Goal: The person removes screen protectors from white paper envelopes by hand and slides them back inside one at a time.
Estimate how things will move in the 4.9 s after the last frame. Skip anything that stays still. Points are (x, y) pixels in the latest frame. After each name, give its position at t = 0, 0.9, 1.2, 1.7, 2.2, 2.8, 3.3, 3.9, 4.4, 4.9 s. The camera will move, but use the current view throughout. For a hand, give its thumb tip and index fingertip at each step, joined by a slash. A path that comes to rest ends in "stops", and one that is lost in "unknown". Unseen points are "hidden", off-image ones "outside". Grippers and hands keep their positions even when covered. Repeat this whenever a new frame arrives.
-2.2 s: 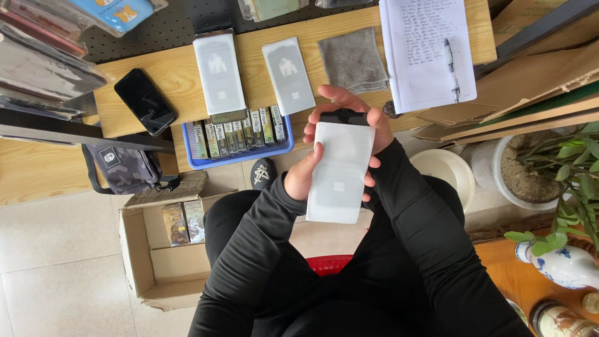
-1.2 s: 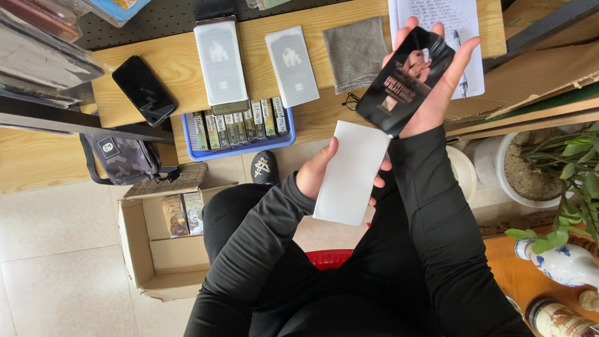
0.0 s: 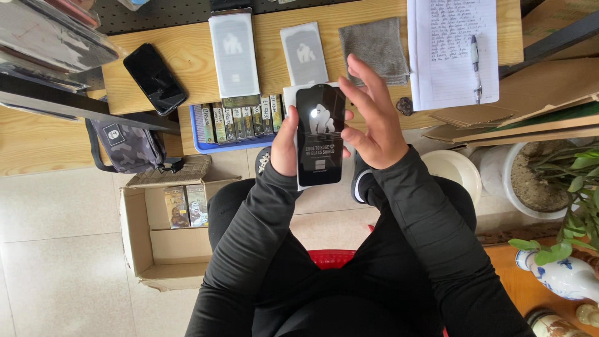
white paper envelope: (309, 136) (274, 113) (295, 125) (314, 132) (289, 121) (322, 136) (293, 122) (320, 127) (307, 133) (306, 129)
black glass screen protector: (319, 135) (281, 116) (304, 126) (323, 136) (294, 120) (325, 139) (296, 121) (331, 143) (315, 133) (314, 130)
left hand: (287, 103)/(341, 106) (241, 89)/(302, 82) (263, 91)/(315, 88) (297, 104)/(344, 110) (261, 90)/(310, 86) (301, 103)/(344, 112) (262, 91)/(313, 87) (313, 114)/(350, 114) (284, 106)/(335, 102) (285, 98)/(329, 98)
right hand: (343, 131)/(339, 78) (296, 208)/(271, 176) (309, 186)/(285, 157) (348, 135)/(336, 88) (302, 188)/(278, 153) (340, 150)/(331, 95) (300, 187)/(275, 152) (340, 143)/(326, 93) (346, 127)/(340, 76) (346, 135)/(333, 80)

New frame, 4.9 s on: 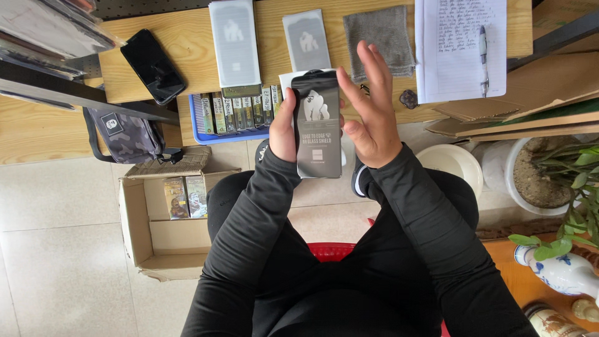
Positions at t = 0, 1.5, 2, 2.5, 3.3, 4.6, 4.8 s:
white paper envelope: (309, 122) (266, 96) (263, 96) (271, 97) (325, 118) (307, 101) (307, 101)
black glass screen protector: (317, 124) (268, 95) (266, 95) (284, 99) (337, 127) (364, 122) (362, 123)
left hand: (288, 90)/(333, 90) (221, 75)/(242, 43) (219, 75)/(237, 44) (250, 75)/(259, 44) (348, 134)/(338, 73) (327, 104)/(311, 63) (324, 101)/(308, 64)
right hand: (351, 128)/(338, 72) (327, 169)/(301, 131) (326, 168)/(308, 125) (317, 188)/(290, 149) (358, 136)/(337, 93) (402, 90)/(360, 63) (398, 95)/(359, 65)

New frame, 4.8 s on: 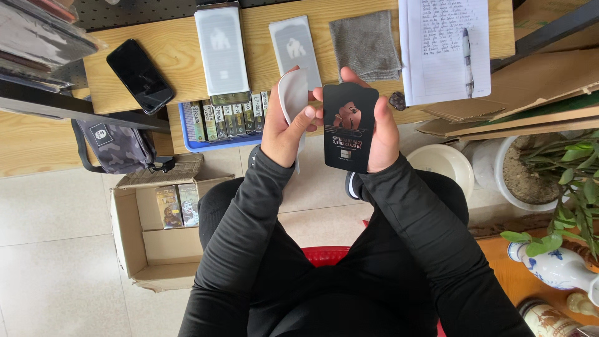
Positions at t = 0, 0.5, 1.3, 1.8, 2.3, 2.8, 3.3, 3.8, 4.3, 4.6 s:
white paper envelope: (294, 108) (296, 108) (298, 109) (302, 109) (293, 128) (289, 129) (289, 129) (294, 131) (325, 115) (320, 109)
black glass screen protector: (349, 127) (347, 123) (346, 122) (339, 117) (307, 105) (303, 107) (301, 104) (310, 110) (345, 102) (404, 78)
left hand: (311, 107)/(294, 70) (308, 103)/(296, 75) (311, 101)/(302, 79) (324, 118)/(308, 75) (285, 109)/(314, 94) (275, 109)/(316, 98) (271, 102)/(318, 99) (286, 107)/(322, 101) (321, 116)/(334, 99) (318, 111)/(319, 108)
right hand: (382, 99)/(344, 71) (378, 93)/(342, 67) (377, 87)/(339, 69) (358, 101)/(353, 59) (344, 99)/(325, 82) (336, 108)/(323, 96) (335, 106)/(321, 93) (340, 110)/(327, 93) (354, 94)/(367, 58) (444, 66)/(437, 38)

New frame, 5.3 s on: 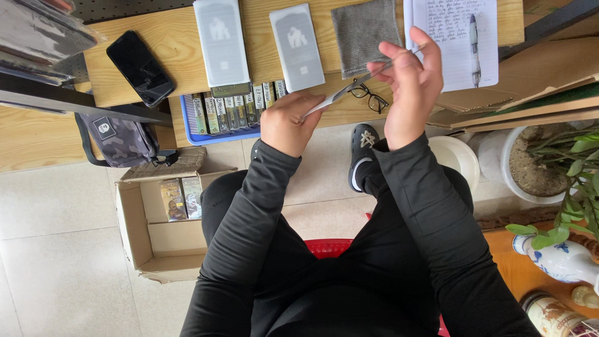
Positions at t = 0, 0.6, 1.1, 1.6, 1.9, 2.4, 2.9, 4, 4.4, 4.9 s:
white paper envelope: (323, 103) (318, 118) (302, 108) (300, 95) (327, 111) (325, 125) (303, 120) (223, 50) (220, 39) (220, 37)
black glass screen protector: (376, 72) (322, 79) hidden hidden hidden hidden hidden hidden hidden hidden
left hand: (324, 105)/(325, 98) (323, 100)/(319, 101) (302, 83)/(298, 87) (263, 73)/(278, 80) (314, 95)/(311, 108) (325, 101)/(322, 106) (285, 79)/(292, 92) (220, 58)/(215, 48) (245, 61)/(210, 45) (246, 53)/(205, 37)
right hand: (402, 55)/(409, 32) (324, 104)/(330, 70) (309, 126)/(311, 115) (289, 141)/(289, 154) (324, 107)/(319, 117) (344, 84)/(341, 97) (322, 100)/(321, 112) (297, 132)/(303, 139) (298, 142)/(304, 142) (302, 146)/(304, 140)

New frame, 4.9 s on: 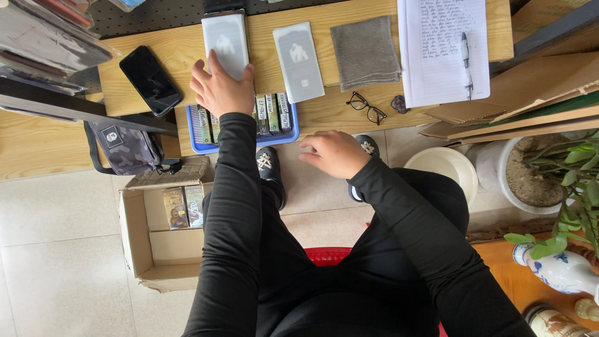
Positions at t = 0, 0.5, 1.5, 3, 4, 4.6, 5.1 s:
white paper envelope: (299, 62) (296, 65) (310, 74) (265, 162) (348, 171) (305, 134) (290, 125)
black glass screen protector: hidden hidden hidden (298, 74) (371, 104) (322, 134) (314, 130)
left hand: (250, 67)/(212, 53) (304, 92)/(300, 104) (305, 101)/(309, 99) (271, 105)/(328, 114) (329, 127)/(390, 147) (292, 103)/(347, 109) (284, 98)/(334, 107)
right hand: (302, 154)/(304, 149) (321, 122)/(334, 133) (325, 102)/(323, 116) (343, 96)/(327, 101) (426, 51)/(376, 43) (359, 89)/(337, 64) (332, 134)/(312, 92)

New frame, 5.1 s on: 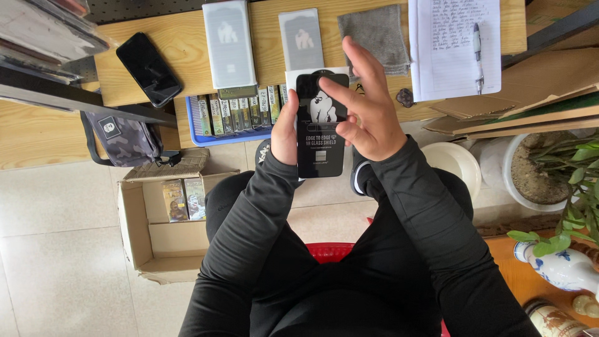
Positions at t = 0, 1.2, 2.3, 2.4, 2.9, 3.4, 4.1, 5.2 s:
white paper envelope: (315, 122) (309, 114) (298, 111) (309, 117) (319, 122) (299, 113) (319, 117) (284, 106)
black glass screen protector: (321, 124) (315, 118) (305, 110) (317, 115) (326, 123) (307, 110) (336, 128) (299, 101)
left hand: (291, 89)/(343, 100) (286, 85)/(335, 91) (265, 75)/(322, 71) (280, 82)/(331, 75) (300, 90)/(348, 98) (277, 78)/(323, 74) (318, 105)/(357, 124) (266, 76)/(308, 65)
right hand: (342, 129)/(320, 83) (334, 139)/(314, 100) (307, 176)/(282, 144) (317, 160)/(293, 124) (344, 147)/(334, 90) (307, 170)/(282, 132) (353, 130)/(339, 80) (342, 121)/(318, 81)

